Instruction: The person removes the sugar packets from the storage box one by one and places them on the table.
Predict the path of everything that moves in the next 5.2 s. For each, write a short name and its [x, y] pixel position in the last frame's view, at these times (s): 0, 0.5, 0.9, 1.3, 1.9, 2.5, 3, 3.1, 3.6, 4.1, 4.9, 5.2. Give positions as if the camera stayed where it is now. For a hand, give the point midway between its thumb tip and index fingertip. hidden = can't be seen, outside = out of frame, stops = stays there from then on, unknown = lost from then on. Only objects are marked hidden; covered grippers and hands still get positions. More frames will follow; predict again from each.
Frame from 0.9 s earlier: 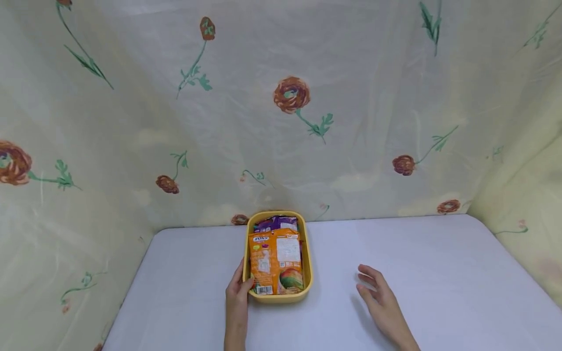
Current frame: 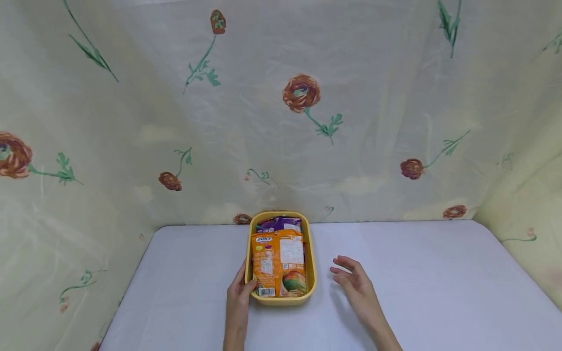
orange candy packet: [279, 264] [279, 264] [279, 264] [279, 264] [276, 264] [274, 262] [274, 262] [275, 262] [278, 259] [291, 253] [310, 245] [315, 242]
right hand: [344, 259] [332, 252] [322, 249] [304, 252] [296, 256] [296, 257] [293, 255] [294, 254] [303, 247] [317, 239] [336, 233] [342, 232]

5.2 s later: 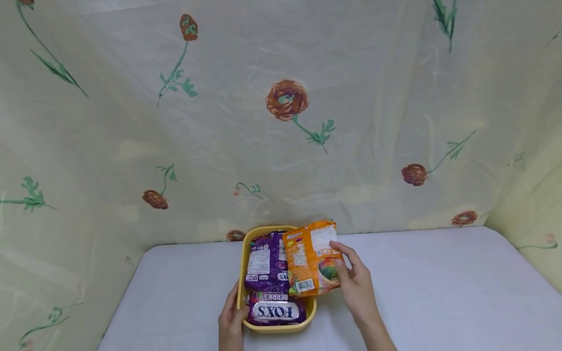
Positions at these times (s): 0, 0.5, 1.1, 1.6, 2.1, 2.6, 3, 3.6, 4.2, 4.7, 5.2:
orange candy packet: [313, 258] [325, 257] [340, 254] [345, 258] [337, 265] stops
right hand: [341, 245] [352, 243] [368, 242] [370, 244] [362, 252] [361, 257] [363, 258] [374, 253] [343, 254] [325, 255] [308, 256]

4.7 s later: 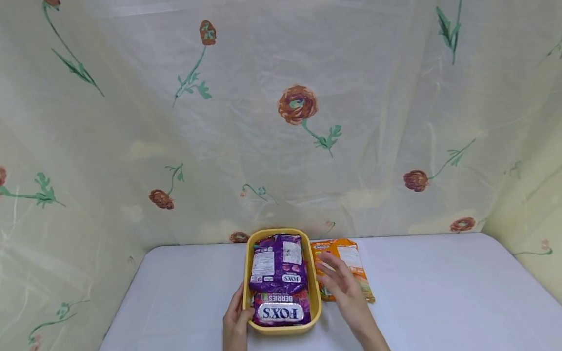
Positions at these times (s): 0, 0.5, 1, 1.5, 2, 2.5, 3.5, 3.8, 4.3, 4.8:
right hand: [329, 256] [313, 258] [305, 255] [299, 252] [300, 252] [301, 247] [294, 246] [295, 247] [300, 246] [308, 246]

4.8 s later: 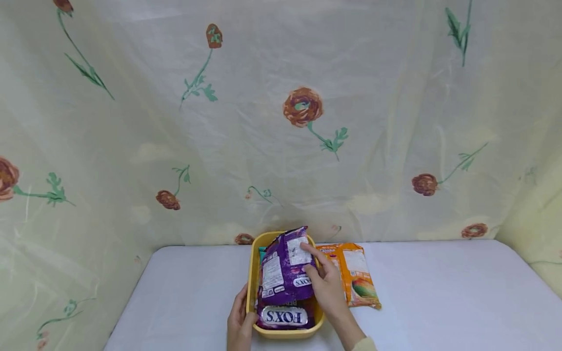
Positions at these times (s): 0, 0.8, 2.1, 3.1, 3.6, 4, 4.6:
purple Fox's candy packet with white labels: [287, 266] [309, 273] [332, 266] [351, 263] [358, 264] [365, 262] [372, 263]
right hand: [313, 249] [334, 256] [358, 249] [378, 245] [384, 247] [390, 246] [397, 247]

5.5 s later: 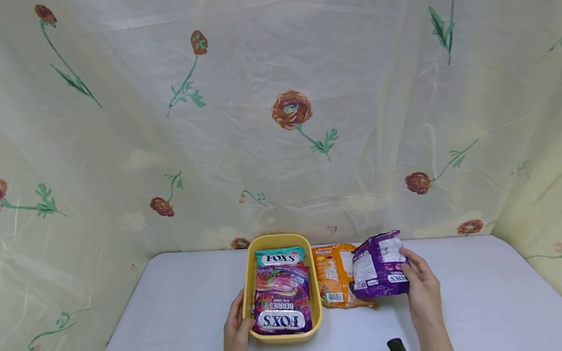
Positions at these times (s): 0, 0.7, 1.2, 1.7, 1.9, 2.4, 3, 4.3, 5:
purple Fox's candy packet with white labels: [380, 265] [389, 271] [390, 274] stops
right hand: [404, 248] [417, 257] [421, 262] [419, 265] [419, 266] [421, 265] [397, 242] [317, 259] [299, 269]

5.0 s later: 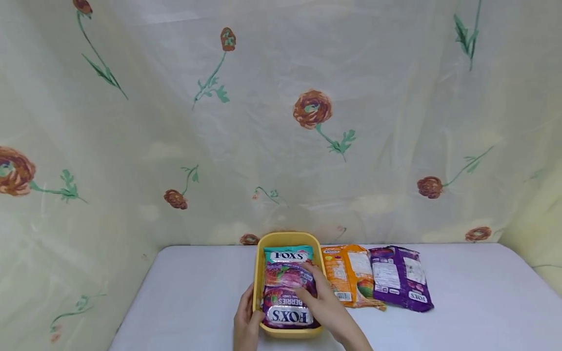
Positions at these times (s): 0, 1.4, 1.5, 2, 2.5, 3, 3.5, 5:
purple Fox's Berries candy packet: [291, 295] [286, 289] [286, 289] [287, 288] [291, 286] [294, 284] [298, 282] [337, 300]
right hand: [308, 267] [297, 277] [298, 276] [304, 270] [309, 266] [316, 262] [323, 263] [360, 279]

